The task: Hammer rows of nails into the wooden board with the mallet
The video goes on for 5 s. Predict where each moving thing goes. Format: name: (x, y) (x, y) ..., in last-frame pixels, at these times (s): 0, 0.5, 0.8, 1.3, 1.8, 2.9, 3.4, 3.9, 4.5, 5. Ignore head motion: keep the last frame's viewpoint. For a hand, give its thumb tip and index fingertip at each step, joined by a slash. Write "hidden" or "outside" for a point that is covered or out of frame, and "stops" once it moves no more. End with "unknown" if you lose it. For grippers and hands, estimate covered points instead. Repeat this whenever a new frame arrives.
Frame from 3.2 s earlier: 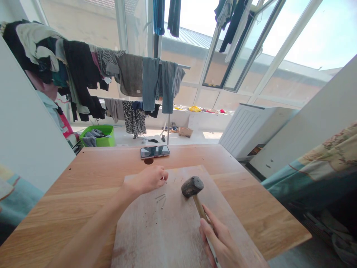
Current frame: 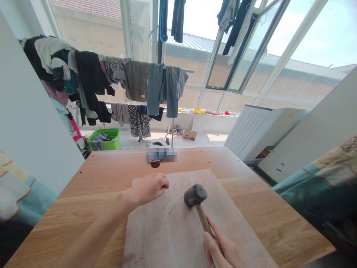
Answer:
rubber mallet with black head: hidden hidden (202, 216) (201, 215) (186, 199) (196, 209) (200, 214) (201, 215) stops
metal nail: (167, 204) (167, 204) (167, 204) (167, 204) (167, 204) (166, 204) (157, 188) (157, 187) (160, 188) (160, 188)
left hand: (164, 189)/(166, 194) (160, 188)/(164, 192) (164, 188)/(166, 192) (166, 189)/(173, 189) (164, 189)/(169, 185) (163, 207)/(161, 205) (152, 190)/(156, 193) (153, 188)/(157, 193) (156, 189)/(159, 193) (160, 191)/(163, 188)

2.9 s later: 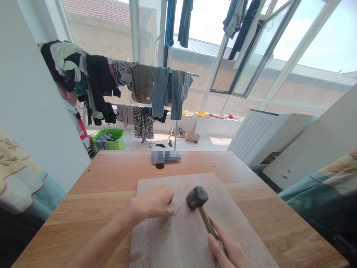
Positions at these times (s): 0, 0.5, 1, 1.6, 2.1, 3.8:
rubber mallet with black head: (201, 212) (205, 217) (206, 218) (205, 217) (207, 219) (209, 219)
metal nail: (171, 205) (162, 189) (163, 188) (165, 189) stops
left hand: (168, 208)/(167, 206) (157, 191)/(161, 193) (158, 188)/(162, 193) (162, 190)/(165, 194) (165, 192)/(168, 190) (176, 213)/(183, 214)

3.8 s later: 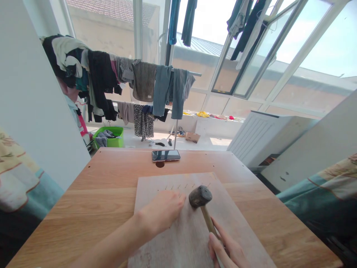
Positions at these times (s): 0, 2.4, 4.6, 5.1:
rubber mallet with black head: (208, 217) (202, 214) (213, 224) (213, 224)
pale wooden board: (191, 223) (191, 223) (210, 229) (259, 228)
metal nail: (178, 208) (158, 188) (179, 186) (179, 186)
left hand: (176, 211)/(182, 212) (157, 189)/(160, 187) (153, 253)/(170, 227) (225, 239)/(221, 220)
right hand: (211, 231)/(206, 220) (204, 225)/(199, 212) (279, 262)/(266, 240) unknown

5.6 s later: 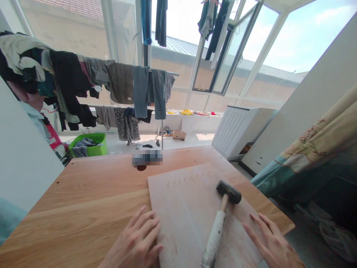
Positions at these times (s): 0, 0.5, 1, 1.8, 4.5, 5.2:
pale wooden board: (201, 216) (169, 220) (169, 220) (169, 220) hidden (164, 220)
metal nail: (168, 185) (168, 185) (137, 186) hidden hidden hidden
left hand: (159, 240)/(163, 227) (126, 207)/(128, 199) (140, 185)/(142, 184) (155, 180)/(157, 180) unknown
right hand: (262, 230)/(244, 224) (208, 186)/(203, 184) (182, 173)/(177, 173) (170, 175)/(166, 180) unknown

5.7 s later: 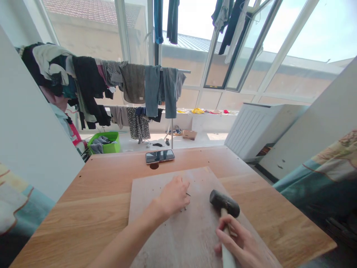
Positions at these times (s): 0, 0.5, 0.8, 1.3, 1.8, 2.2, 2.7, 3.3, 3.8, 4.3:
rubber mallet with black head: (225, 222) (225, 206) (223, 206) (229, 206) (228, 207) (227, 196) (225, 198) (224, 198) (223, 198) (220, 198)
metal nail: hidden (202, 207) (200, 197) (200, 180) stops
left hand: (185, 196)/(187, 192) (197, 214)/(197, 212) (198, 197)/(198, 195) (198, 180)/(202, 182) (201, 180)/(206, 180) (201, 180)/(206, 173) stops
right hand: (217, 226)/(219, 233) (217, 199)/(221, 186) (216, 198)/(216, 193) (219, 195)/(220, 195) (219, 195)/(220, 194) (218, 183)/(217, 181) (219, 185)/(217, 190) (219, 190)/(213, 183) (217, 191)/(211, 180) (215, 191)/(210, 184)

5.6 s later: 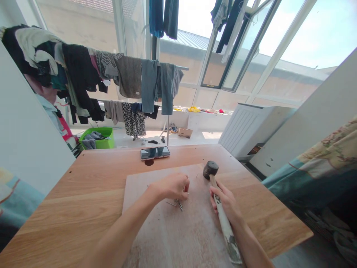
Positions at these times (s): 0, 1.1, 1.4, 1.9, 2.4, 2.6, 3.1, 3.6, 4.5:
metal nail: (185, 198) (191, 169) (190, 174) stops
metal nail: hidden hidden hidden hidden hidden hidden hidden (179, 202) (182, 175)
left hand: (184, 196)/(185, 196) (188, 170)/(190, 169) (189, 176)/(191, 176) (189, 176)/(192, 175) (188, 177)/(192, 171) (188, 177)/(193, 170) (188, 177)/(192, 170) (174, 204)/(177, 198) (182, 177)/(185, 177)
right hand: (208, 185)/(211, 192) (208, 185)/(211, 191) (210, 185)/(212, 192) (211, 186)/(207, 187) (207, 187)/(200, 182) (211, 186)/(201, 182) (208, 187)/(202, 181) (215, 184)/(215, 188) (216, 184)/(215, 191)

